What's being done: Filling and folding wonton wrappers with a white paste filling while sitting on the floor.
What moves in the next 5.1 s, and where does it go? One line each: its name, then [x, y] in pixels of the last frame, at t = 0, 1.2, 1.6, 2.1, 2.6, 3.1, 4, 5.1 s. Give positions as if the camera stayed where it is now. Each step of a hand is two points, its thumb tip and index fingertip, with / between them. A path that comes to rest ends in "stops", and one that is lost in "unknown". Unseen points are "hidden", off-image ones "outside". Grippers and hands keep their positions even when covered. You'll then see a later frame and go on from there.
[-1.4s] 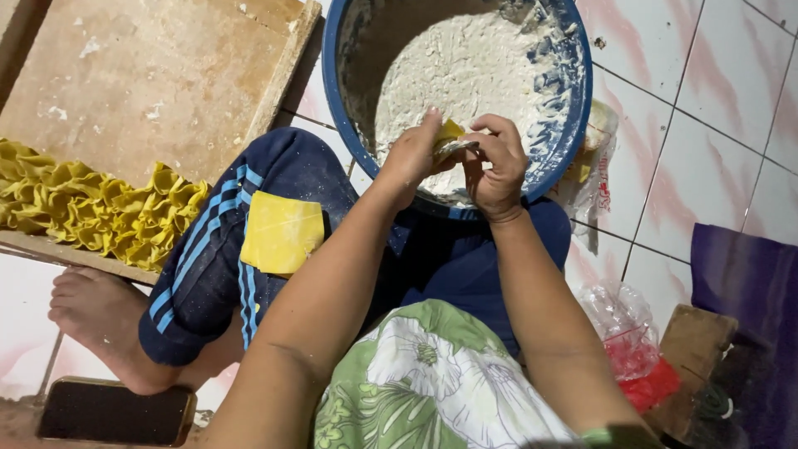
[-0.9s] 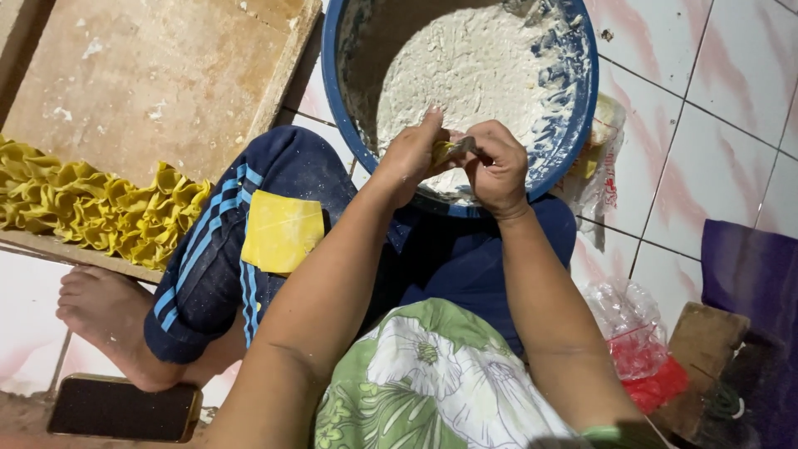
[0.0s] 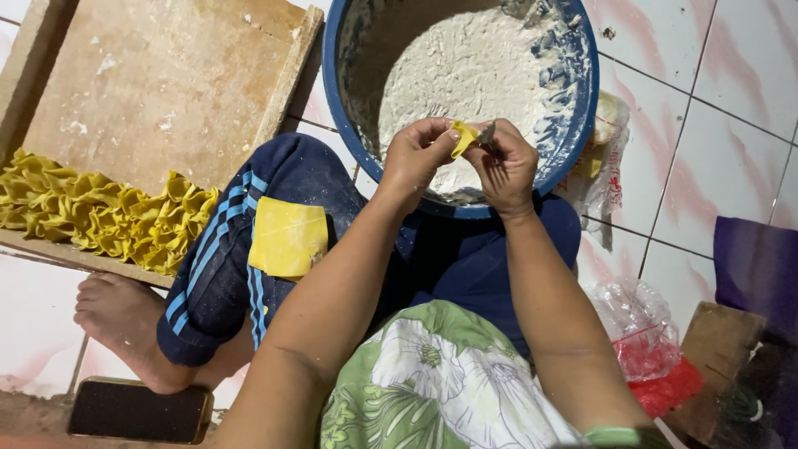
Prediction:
metal fork: [489, 140] [505, 122] [503, 124] [492, 122] [494, 124] [490, 127] [486, 121] [462, 118]
yellow wonton wrapper: [464, 137] [464, 135] [463, 142] [463, 135] [475, 134] [464, 135] [132, 163] hidden
left hand: [456, 135]/[456, 127] [454, 134]/[453, 123] [455, 139]/[454, 129] [449, 140]/[451, 125] [464, 150]/[471, 122] [452, 149]/[460, 111] [132, 165]/[121, 162] [309, 264]/[307, 244]
right hand: [453, 143]/[465, 134] [486, 134]/[483, 125] [478, 135]/[480, 136] [458, 147]/[469, 122] [469, 137]/[474, 129] [470, 140]/[469, 125] [479, 134]/[471, 122] [465, 130]/[462, 133]

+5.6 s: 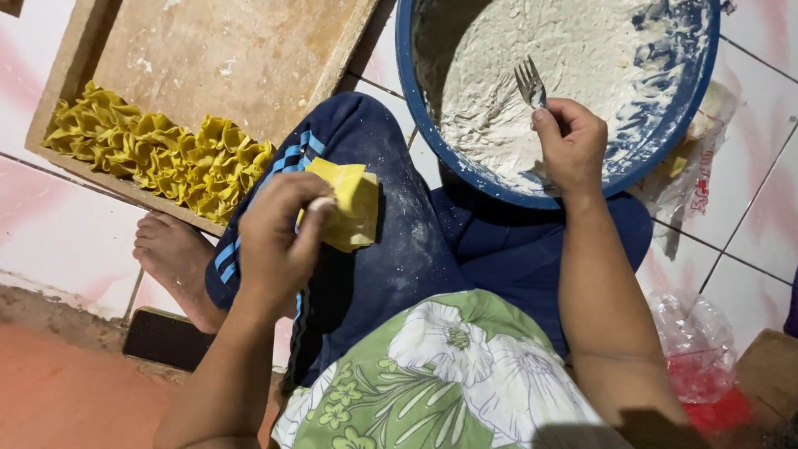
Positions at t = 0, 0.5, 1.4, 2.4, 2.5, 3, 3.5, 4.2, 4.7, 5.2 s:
metal fork: [536, 99] [540, 95] [531, 105] [542, 85] [531, 82] [525, 93] [528, 95] [552, 115] [532, 123] [593, 96]
yellow wonton wrapper: [337, 190] [398, 104] [469, 65] [471, 72] [473, 72] [476, 74] [473, 74] [492, 69] [507, 67] [526, 78]
left hand: [329, 197]/[331, 196] [347, 93]/[366, 98] [456, 66]/[456, 61] [457, 62]/[463, 55] [458, 64]/[458, 53] [455, 66]/[461, 57] [451, 67]/[458, 58] [465, 54]/[474, 46] [476, 55]/[485, 55] [529, 98]/[536, 65]
right hand: [538, 111]/[533, 117] [557, 110]/[548, 102] [545, 103]/[537, 111] [548, 99]/[545, 87] [541, 99]/[538, 86] [527, 107]/[528, 98] [533, 105]/[536, 97] [513, 114]/[525, 90] [522, 113]/[508, 95] [562, 78]/[566, 72]

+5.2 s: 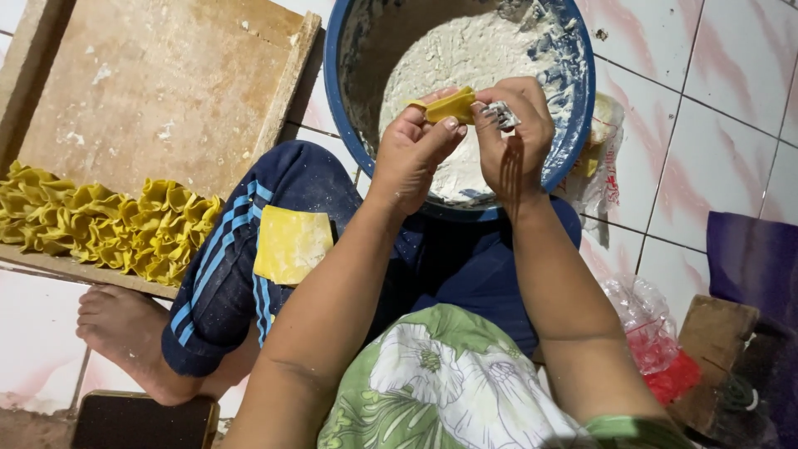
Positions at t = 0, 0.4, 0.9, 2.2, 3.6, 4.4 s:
metal fork: [503, 117] [506, 117] [516, 119] [503, 145] [525, 134] [532, 147]
yellow wonton wrapper: [446, 107] [451, 111] [461, 109] [462, 124] [457, 127] [463, 123]
left hand: [450, 125]/[451, 96] [451, 126]/[455, 100] [448, 125]/[454, 101] [450, 137]/[450, 97] [444, 135]/[442, 119] [452, 131]/[445, 114]
right hand: [474, 106]/[476, 100] [464, 115]/[477, 85] [481, 102]/[489, 100] [490, 120]/[471, 121] [485, 123]/[481, 120] [494, 120]/[481, 111]

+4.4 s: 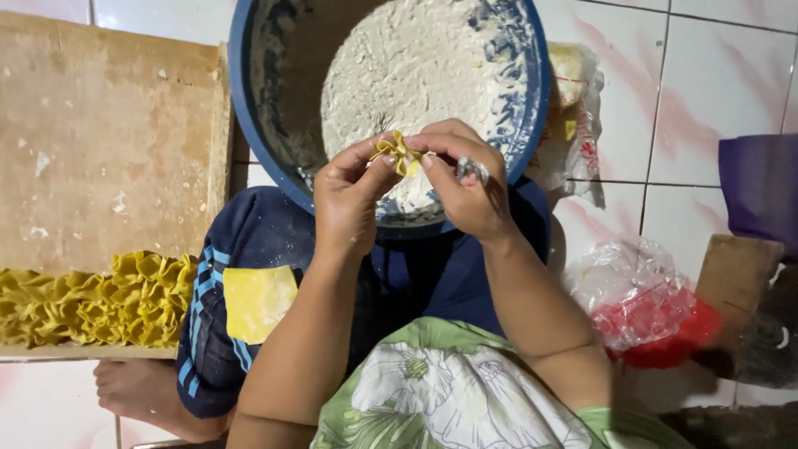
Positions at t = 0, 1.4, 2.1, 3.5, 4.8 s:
metal fork: [471, 171] [469, 172] [497, 153] [409, 154] [408, 149]
yellow wonton wrapper: [399, 152] [390, 149] [420, 177] [95, 270] hidden
yellow wonton wrapper: [259, 302] [259, 302] [259, 302] [259, 302] [229, 285]
left hand: [393, 158]/[385, 139] [389, 154]/[386, 144] [418, 180]/[429, 163] [87, 273]/[89, 266] [165, 300]/[171, 291]
right hand: [424, 150]/[409, 144] [399, 148]/[399, 139] [434, 159]/[437, 143] [402, 159]/[393, 145] [415, 147]/[418, 153]

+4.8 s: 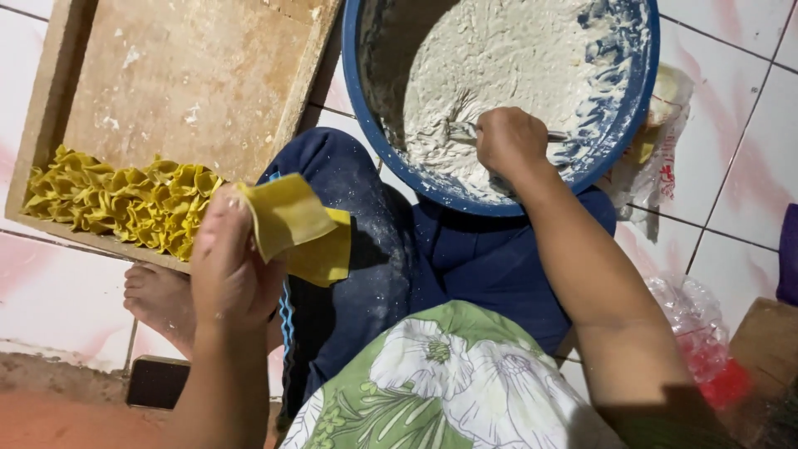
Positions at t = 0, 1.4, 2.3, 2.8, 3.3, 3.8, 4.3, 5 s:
metal fork: [476, 132] [505, 112] [501, 137] [518, 138] [501, 152] [513, 126] [545, 119] [502, 128]
yellow wonton wrapper: [287, 215] [420, 108] [461, 162] [476, 145] [466, 141] [472, 141] [487, 150] [475, 143]
left hand: [239, 207]/[245, 201] [381, 107]/[402, 97] [442, 120]/[470, 137] [473, 144]/[482, 117] [477, 145]/[474, 132] [462, 141]/[467, 129] [475, 151]/[475, 140] [471, 148]/[471, 119]
right hand: [485, 132]/[485, 139] [522, 125]/[516, 117] [488, 145]/[490, 143] [510, 134]/[503, 146] [503, 143]/[483, 150] [503, 125]/[497, 126] [514, 140]/[516, 144] [499, 145]/[486, 144]

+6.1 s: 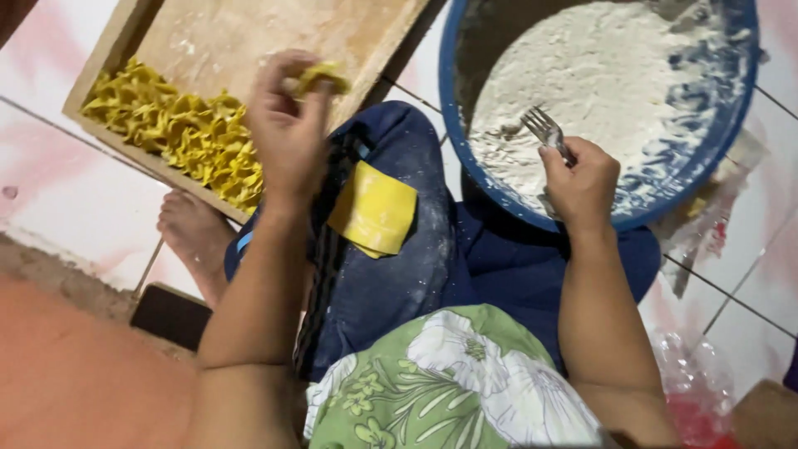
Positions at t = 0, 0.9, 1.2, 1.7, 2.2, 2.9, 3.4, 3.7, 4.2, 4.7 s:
metal fork: [555, 140] [550, 140] [546, 141] [566, 157] [547, 157] [580, 139] [587, 143] [575, 142] [587, 148] [631, 181]
yellow wonton wrapper: [319, 80] [211, 101] hidden hidden hidden hidden hidden hidden hidden hidden
yellow wonton wrapper: [373, 208] [373, 208] [373, 208] [373, 214] [355, 195] [483, 127] [520, 129] [514, 130] [499, 109] [549, 157]
left hand: [329, 84]/[317, 61] [200, 103]/[197, 104] [267, 113]/[268, 93] [396, 270]/[410, 249] [351, 182]/[355, 190] [485, 106]/[495, 79] [504, 104]/[514, 100] [486, 107]/[509, 105] [467, 90]/[494, 84] [531, 104]/[571, 120]
right hand: [548, 152]/[555, 147] [546, 156]/[553, 147] [555, 158]/[553, 143] [579, 168]/[576, 169] [559, 166]/[556, 167] [591, 157]/[587, 143] [599, 164]/[594, 154] [584, 162]/[588, 142] [594, 165]/[597, 153] [585, 161]/[595, 163]

